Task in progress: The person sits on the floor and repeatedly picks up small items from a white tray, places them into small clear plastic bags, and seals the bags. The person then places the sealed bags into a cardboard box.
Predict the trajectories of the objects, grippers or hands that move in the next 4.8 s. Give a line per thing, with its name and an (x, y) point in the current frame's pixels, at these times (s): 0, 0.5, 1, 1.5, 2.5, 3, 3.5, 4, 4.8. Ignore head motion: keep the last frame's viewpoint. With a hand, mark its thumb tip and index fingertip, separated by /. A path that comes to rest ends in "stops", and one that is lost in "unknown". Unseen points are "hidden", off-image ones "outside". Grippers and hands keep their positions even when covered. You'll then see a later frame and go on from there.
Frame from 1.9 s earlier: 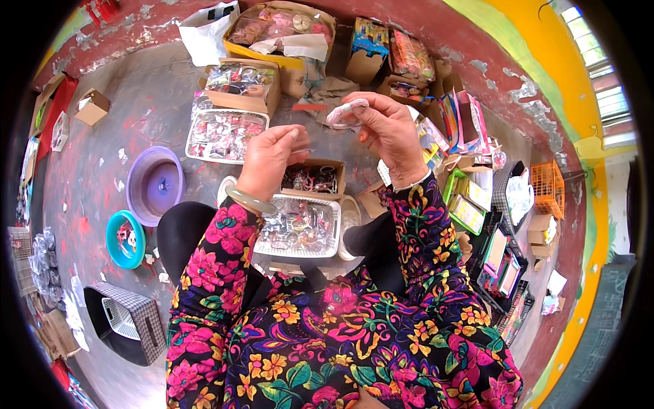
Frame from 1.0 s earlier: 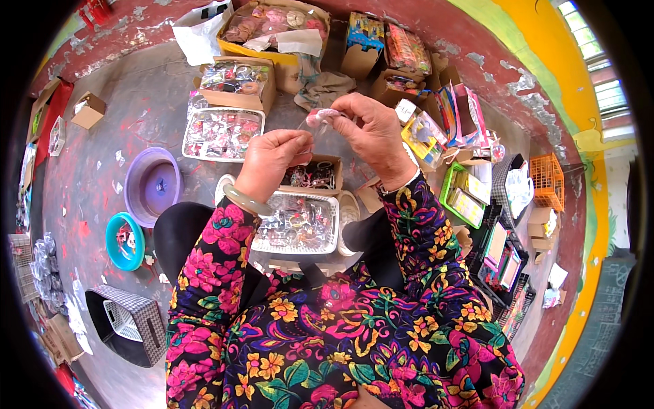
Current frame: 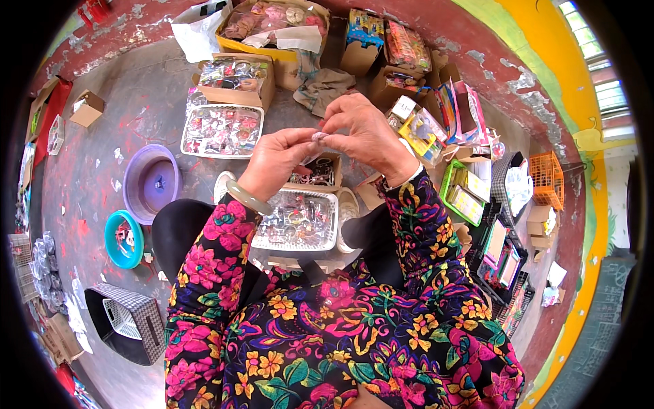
pink hair tie with ornament: (319, 137) (320, 131) (318, 147) (316, 139) (315, 153) stops
right hand: (327, 140)/(329, 131) (330, 128)/(326, 121) (330, 147)/(328, 138) (330, 122)/(328, 113) (330, 135)/(325, 128) (334, 130)/(333, 124) (330, 137)/(325, 130) (328, 135)/(321, 128) (326, 135)/(317, 132)

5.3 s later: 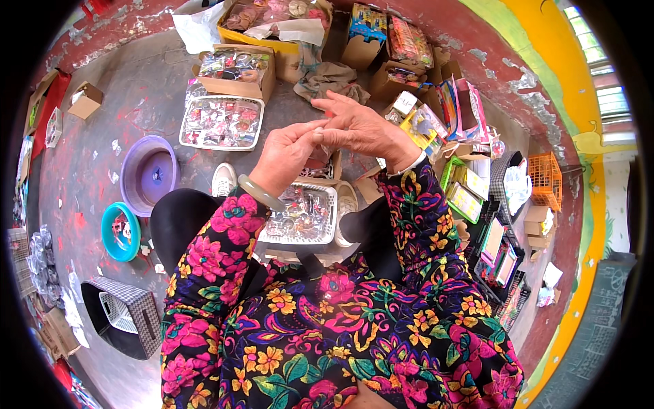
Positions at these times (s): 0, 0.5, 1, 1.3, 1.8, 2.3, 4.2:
pink hair tie with ornament: (313, 135) (311, 128) (313, 133) (311, 125) (308, 124) (311, 123) (313, 112)
small clear plastic bag: (318, 154) (311, 128) (313, 131) (310, 119) (308, 119) (312, 116) (314, 100)
red adhesive backing strip: (315, 100) (310, 94) (314, 100) (310, 91) (306, 93) (310, 92) (314, 79)
left hand: (316, 128)/(328, 122) (295, 113)/(313, 107) (306, 119)/(316, 116) (294, 110)/(309, 108) (292, 112)/(305, 108) (294, 112)/(303, 106) (308, 118)/(310, 115)
right hand: (319, 139)/(315, 135) (330, 114)/(327, 106) (325, 108)/(328, 106) (323, 107)/(319, 106) (320, 107)/(317, 106) (326, 103)/(321, 102) (330, 98)/(327, 97)

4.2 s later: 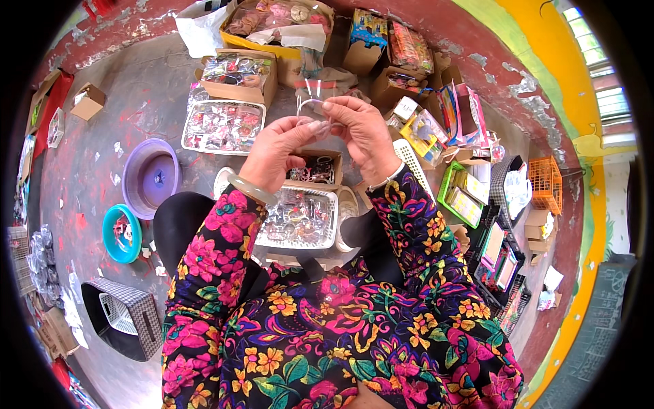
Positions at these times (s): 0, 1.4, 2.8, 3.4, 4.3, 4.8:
pink hair tie with ornament: (314, 118) (303, 126) (314, 120) (311, 119) (310, 131) (308, 133)
small clear plastic bag: (315, 106) (302, 117) (314, 109) (312, 108) (309, 123) (308, 126)
red adhesive backing strip: (315, 85) (303, 94) (315, 86) (314, 82) (307, 98) (309, 100)
left hand: (309, 124)/(311, 121) (314, 134)/(309, 133) (298, 123)/(302, 118) (294, 119)/(297, 117) (295, 117)/(303, 113) (293, 117)/(304, 115)
right hand: (331, 104)/(327, 103) (321, 107)/(313, 111) (332, 100)/(325, 103) (330, 102)/(323, 104) (325, 113)/(319, 114) (322, 113)/(317, 113)

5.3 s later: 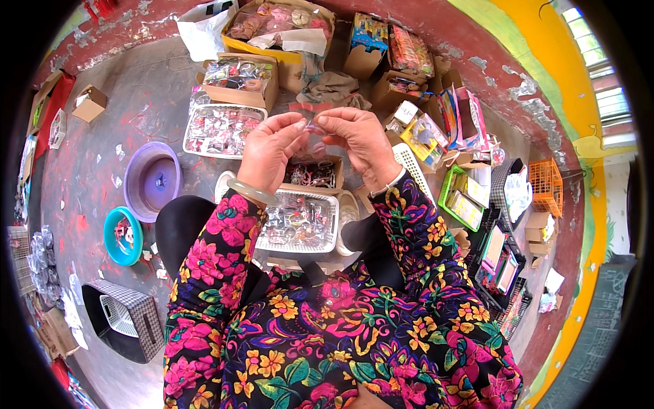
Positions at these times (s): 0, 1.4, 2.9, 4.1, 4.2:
pink hair tie with ornament: (310, 141) (307, 142) (310, 172) hidden hidden
small clear plastic bag: (310, 133) (307, 136) (310, 167) stops
left hand: (294, 123)/(300, 118) (288, 120)/(297, 114) (310, 143)/(315, 140) (307, 149)/(313, 147) (306, 149)/(312, 147)
right hand: (326, 117)/(319, 117) (327, 113)/(319, 118) (312, 141)/(314, 141) stops

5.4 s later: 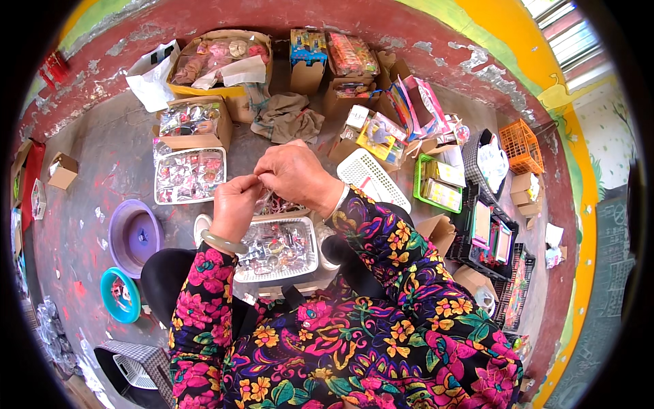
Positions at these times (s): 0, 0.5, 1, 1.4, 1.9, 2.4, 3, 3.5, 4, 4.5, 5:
small clear plastic bag: (264, 196) (262, 200) (261, 189) (262, 197) (263, 198) (265, 197) (260, 191) (256, 185) (263, 187) (257, 193) (261, 192)
red adhesive backing strip: hidden hidden (260, 168) hidden hidden hidden (263, 166) (275, 156) (390, 187) (409, 270) hidden
left hand: (260, 183)/(265, 181) (260, 182)/(264, 176) (255, 175)/(263, 169) (257, 176)/(264, 169) (258, 177)/(262, 169) (261, 182)/(266, 172) (258, 176)/(265, 171) (246, 165)/(256, 162) (248, 162)/(258, 160) (240, 166)/(250, 162) (248, 164)/(256, 162)
right hand: (265, 175)/(263, 173) (262, 176)/(264, 172) (268, 163)/(262, 160) (263, 174)/(265, 171) (261, 173)/(266, 173) (264, 174)/(270, 174) (266, 168)/(265, 168) (288, 149)/(284, 150) (404, 183)/(402, 182) (413, 266)/(411, 266) (412, 288)/(410, 281)

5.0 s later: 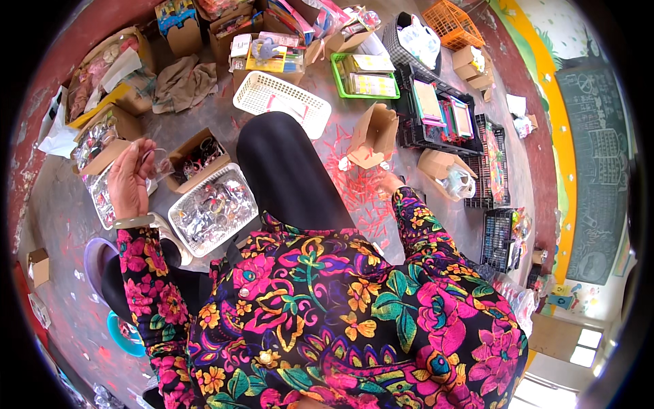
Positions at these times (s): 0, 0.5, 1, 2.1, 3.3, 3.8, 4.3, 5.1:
small clear plastic bag: (157, 165) (158, 166) (158, 169) (145, 146) (153, 153) (154, 154) (155, 155) (147, 155)
left hand: (132, 148)/(141, 141) (133, 150)/(141, 143) (132, 152)/(142, 146) (119, 149)/(125, 139) (130, 151)/(135, 144) (127, 155)/(136, 142) (126, 150)/(135, 142) (129, 149)/(135, 142)
right hand: (376, 188)/(372, 183) (379, 176)/(377, 185) (368, 167)/(366, 172) (145, 128)/(147, 128) (147, 130)/(144, 130) (152, 127)/(145, 130) (155, 128)/(146, 135) (141, 136)/(140, 135)

